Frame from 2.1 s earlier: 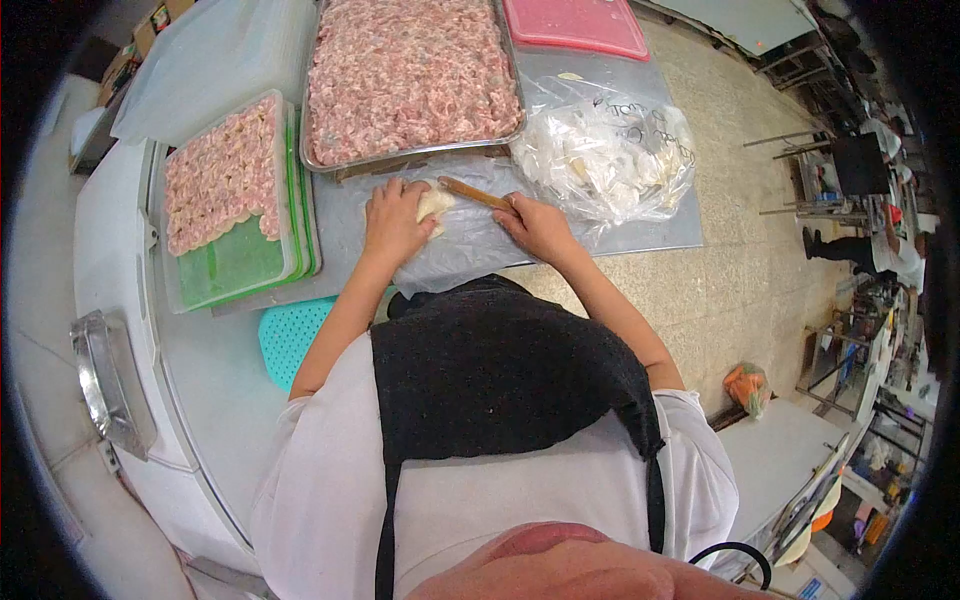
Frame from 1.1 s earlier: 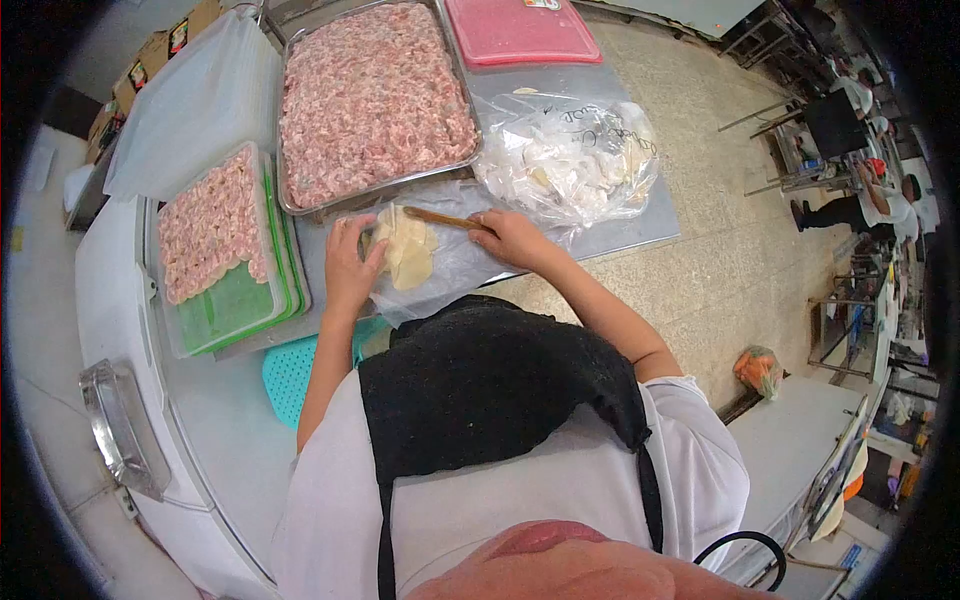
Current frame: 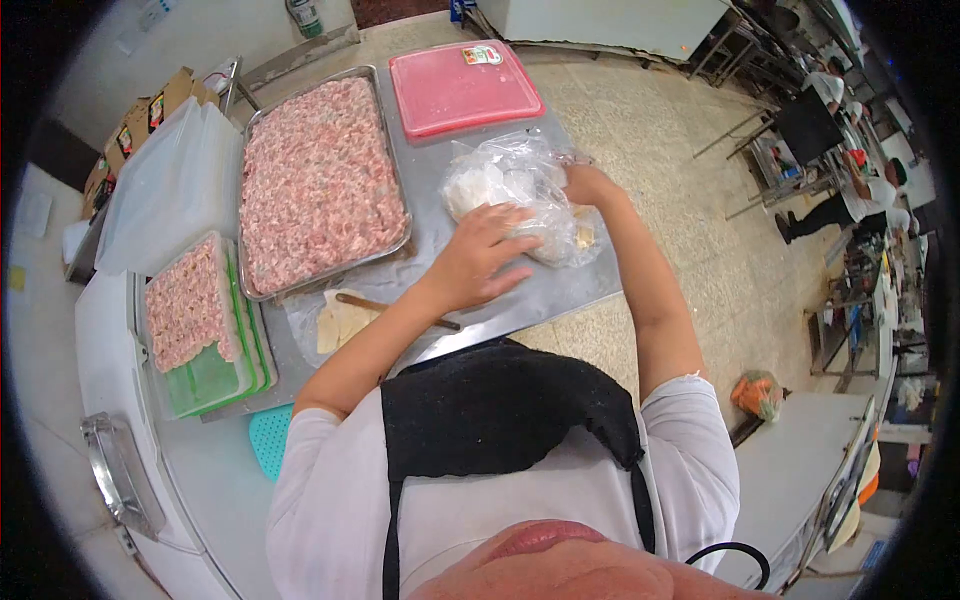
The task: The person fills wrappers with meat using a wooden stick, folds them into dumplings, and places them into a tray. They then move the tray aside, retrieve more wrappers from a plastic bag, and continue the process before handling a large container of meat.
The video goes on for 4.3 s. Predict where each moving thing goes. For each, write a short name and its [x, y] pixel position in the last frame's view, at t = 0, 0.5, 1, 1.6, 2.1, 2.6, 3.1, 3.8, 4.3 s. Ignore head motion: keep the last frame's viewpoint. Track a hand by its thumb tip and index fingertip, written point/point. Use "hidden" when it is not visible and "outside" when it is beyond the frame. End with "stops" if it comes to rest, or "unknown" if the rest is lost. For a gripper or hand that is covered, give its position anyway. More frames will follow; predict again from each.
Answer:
large clear plastic bag of wrapper packaging: [522, 195] [533, 231] [526, 248] [492, 237] [449, 302] [420, 522] outside [462, 485] [470, 385]
tall stack of round dumpling wrappers: hidden hidden [557, 171] [429, 181] [430, 195] stops
thin white wrapper packaging: hidden hidden [553, 173] [428, 182] [432, 196] stops
left hand: [524, 265]/[537, 232] [485, 250]/[486, 223] [462, 266]/[467, 246] [450, 307]/[417, 336] [423, 359]/[396, 389] [387, 543]/[369, 571] [386, 599]/[382, 596] [450, 525]/[438, 522] [429, 405]/[430, 391]
right hand: [557, 185]/[561, 164] [576, 248]/[541, 207] [574, 192]/[553, 126] [440, 173]/[449, 158] [481, 229]/[470, 206] [505, 428]/[454, 365] [415, 565]/[418, 552] [487, 387]/[506, 380] [531, 339]/[532, 337]

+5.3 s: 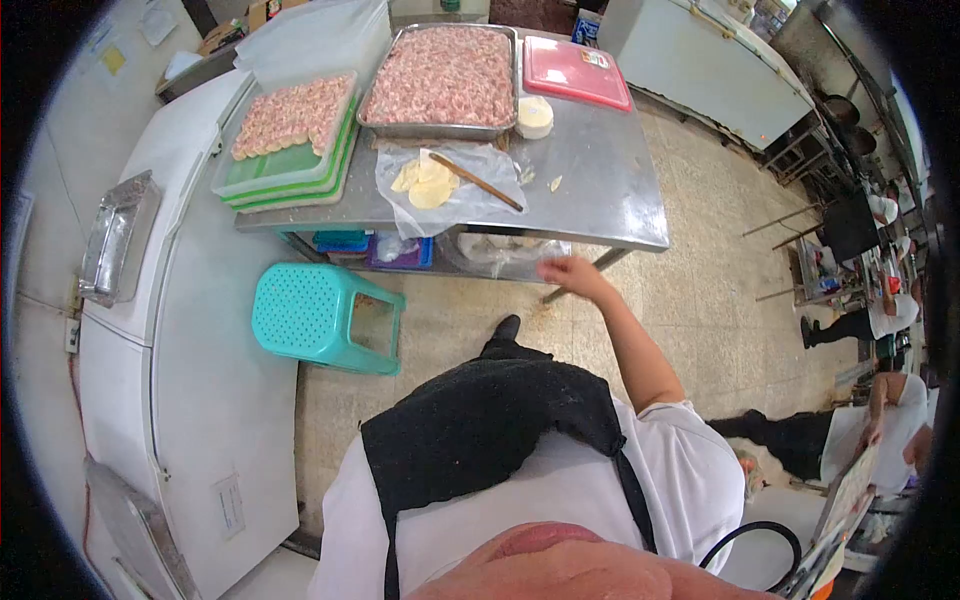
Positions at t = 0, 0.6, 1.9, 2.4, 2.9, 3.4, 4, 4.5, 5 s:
wooden stick: [477, 180] [477, 180] [477, 180] [458, 170] [476, 151] [492, 99] [500, 88] [526, 94] [526, 94]
tall stack of round dumpling wrappers: [534, 115] [529, 110] [532, 118] [532, 118] [532, 118] [532, 118] [532, 118] [543, 128] [507, 151]
small pile of loose dumpling wrappers: [426, 180] [426, 180] [426, 180] [433, 185] [443, 185] [446, 177] [439, 178] [439, 178] [426, 172]
thin white wrapper packaging: [534, 120] [528, 114] [543, 134] [543, 134] [543, 134] hidden hidden [541, 131] [506, 160]
translucent plastic sheet: [450, 192] [450, 192] [450, 192] [450, 192] [450, 192] [462, 184] [409, 173] stops
left hand: [383, 440]/[377, 436] [361, 277]/[355, 268] [321, 44]/[320, 36] [417, 167]/[419, 157] [433, 175]/[437, 154] [428, 169]/[439, 154] [435, 173]/[432, 147] [442, 166]/[445, 140] [507, 155]/[509, 127]
right hand: [540, 269]/[542, 264] [532, 128]/[535, 87] [484, 164]/[486, 146] [464, 176]/[473, 168] [493, 147]/[496, 145] [512, 101]/[514, 105] [522, 92]/[518, 82] [535, 143]/[553, 113] [531, 148]/[519, 158]

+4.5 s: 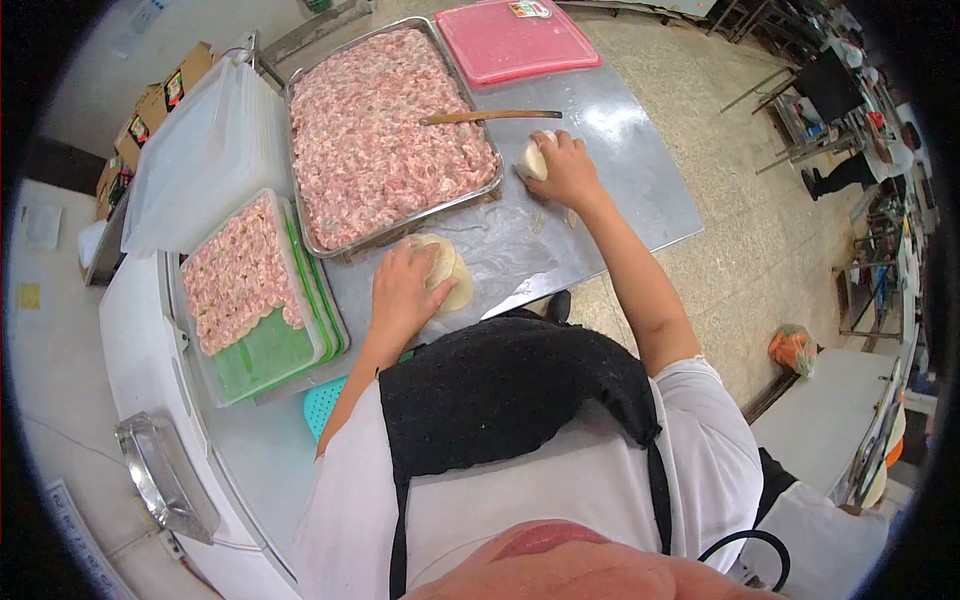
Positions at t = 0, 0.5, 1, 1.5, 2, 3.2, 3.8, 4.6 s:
tall stack of round dumpling wrappers: [537, 159] [522, 234] [552, 217] [566, 207] [580, 202] [546, 230] [556, 215] [563, 208]
thin white wrapper packaging: [534, 162] [522, 239] [552, 217] [568, 203] [583, 197] [549, 232] [556, 220] [579, 228]
left hand: [450, 282]/[435, 244] [529, 251]/[509, 199] [556, 246]/[543, 186] [563, 241]/[554, 202] [585, 227]/[567, 200] [538, 253]/[531, 218] [517, 236]/[508, 216] [554, 235]/[551, 204]
right hand: [533, 179]/[538, 131] [541, 206]/[525, 211] [558, 213]/[561, 188] [565, 214]/[568, 198] [586, 219]/[582, 204] [550, 206]/[555, 199] [606, 182]/[608, 170] [564, 200]/[555, 165]

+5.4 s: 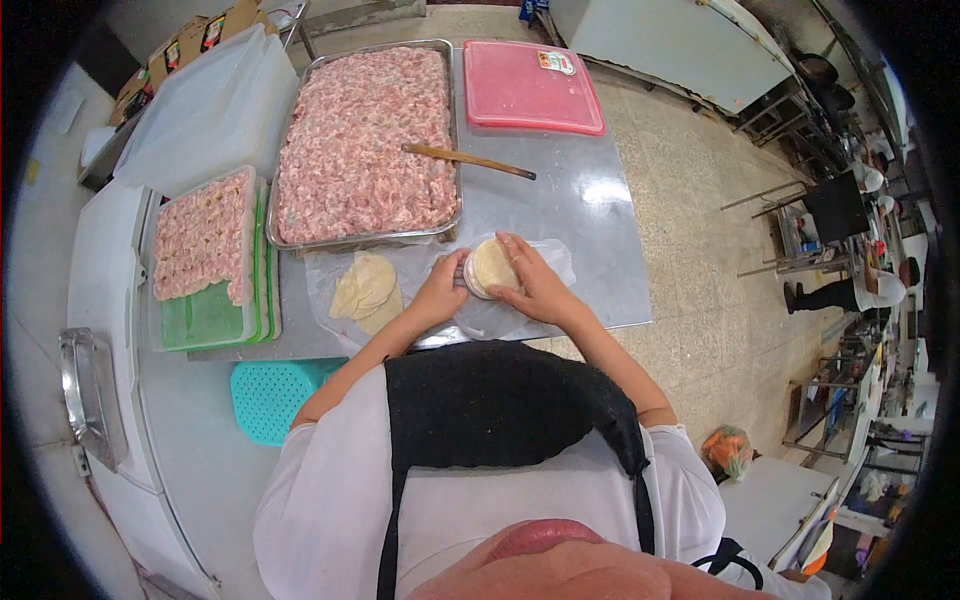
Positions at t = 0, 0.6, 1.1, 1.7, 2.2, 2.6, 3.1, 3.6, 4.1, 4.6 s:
tall stack of round dumpling wrappers: [490, 267] [495, 267] [546, 259] [551, 258] [498, 254] [453, 216] [373, 282] [377, 289] [354, 282] [367, 284]
small pile of loose dumpling wrappers: [366, 291] [366, 291] [366, 291] [366, 291] [366, 291] [377, 302] [382, 323] stops
thin white wrapper packaging: [507, 304] [497, 288] [535, 285] [499, 275] [445, 321] [401, 337] stops
left hand: [464, 282]/[463, 240] [467, 276]/[463, 257] [521, 264]/[519, 245] [492, 239]/[510, 237] [448, 289]/[446, 261] [371, 290]/[375, 274] [316, 286]/[315, 261] [350, 284]/[336, 255] [319, 293]/[311, 276] [371, 330]/[378, 311]
right hand: [496, 289]/[502, 230] [491, 292]/[500, 254] [551, 265]/[564, 230] [577, 236]/[561, 226] [492, 241]/[500, 211] [453, 190]/[425, 178] [382, 268]/[389, 245] [386, 277]/[383, 260] [367, 295]/[360, 278] [500, 260]/[507, 255]

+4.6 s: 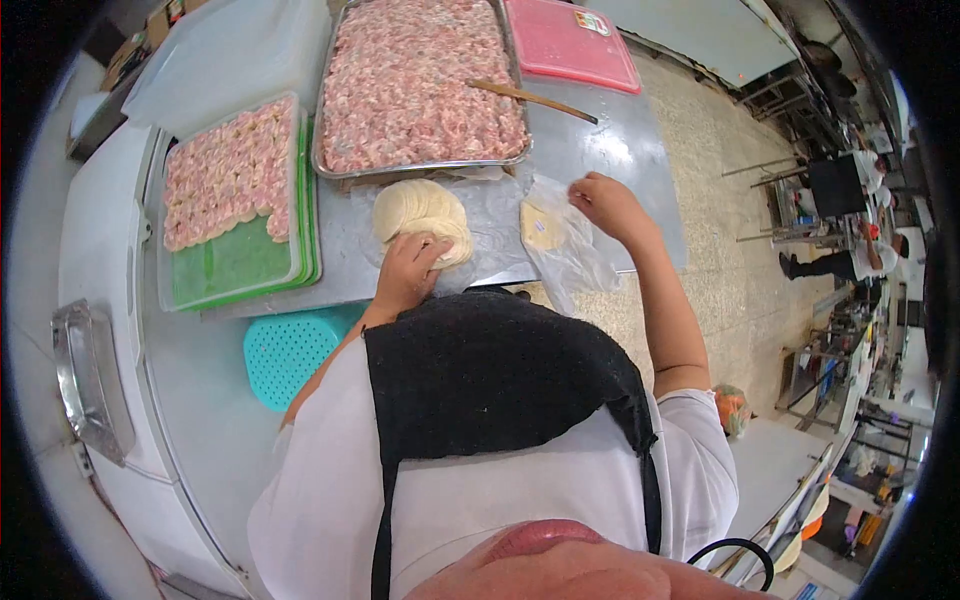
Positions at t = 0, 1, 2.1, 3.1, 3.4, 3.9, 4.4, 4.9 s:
tall stack of round dumpling wrappers: [422, 219] [425, 278] stops
thin white wrapper packaging: [567, 247] [659, 202] [629, 201] [446, 400] [388, 370] [518, 384] [533, 522] [614, 331]
few round dumpling wrappers: [540, 225] [576, 191] [587, 188] [472, 187] stops
left hand: [438, 263]/[451, 241] [557, 192]/[562, 189] [549, 192]/[530, 179] [411, 229]/[412, 198] [365, 212]/[404, 193] [441, 250]/[520, 234] [454, 199]/[506, 174] [455, 177]/[527, 181]
right hand: [572, 194]/[576, 190] [593, 203]/[588, 181] [599, 175]/[591, 165] [426, 294]/[404, 226] [435, 226]/[413, 183] [454, 241]/[481, 192] [461, 315]/[447, 280] [505, 231]/[498, 210]

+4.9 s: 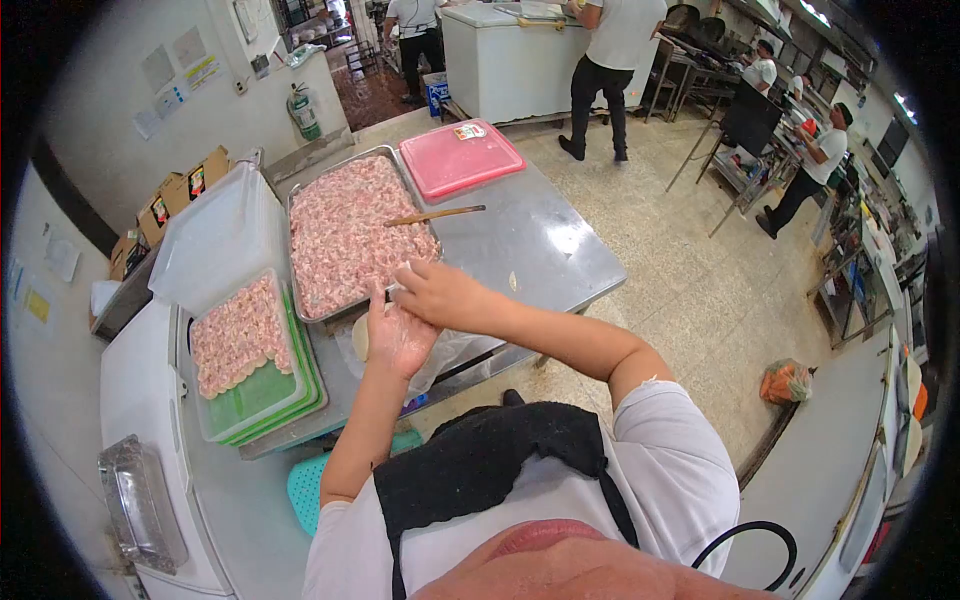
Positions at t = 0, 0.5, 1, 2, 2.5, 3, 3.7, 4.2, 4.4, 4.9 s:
tall stack of round dumpling wrappers: [362, 336] [362, 336] [362, 336] [362, 336] [362, 336] [362, 336] [384, 332] [382, 323] [378, 319] [372, 303]
thin white wrapper packaging: [398, 285] [398, 319] [400, 357] hidden hidden hidden hidden hidden hidden hidden
few round dumpling wrappers: [409, 295] [409, 295] [409, 295] [409, 295] [409, 295] [409, 295] [409, 295] [425, 302] [433, 302] [414, 273]
translucent plastic sheet: [418, 358] [418, 358] [418, 358] [418, 358] [418, 358] [418, 358] [437, 342] [444, 335] [444, 333] [434, 310]
left hand: [370, 282]/[416, 266] [397, 280]/[451, 268] [449, 401]/[437, 368] [354, 347]/[424, 321] [380, 417]/[398, 408] [366, 527]/[357, 523] [408, 351]/[405, 331] [434, 321]/[427, 305] [429, 310]/[428, 302] [407, 279]/[400, 270]
right hand: [416, 304]/[404, 291] [432, 310]/[430, 292] [391, 371]/[382, 357] [458, 292]/[450, 282] [588, 369]/[597, 381] [596, 439]/[599, 443] [470, 335]/[471, 337] [466, 318]/[461, 305] [468, 316]/[461, 305] [427, 272]/[413, 261]

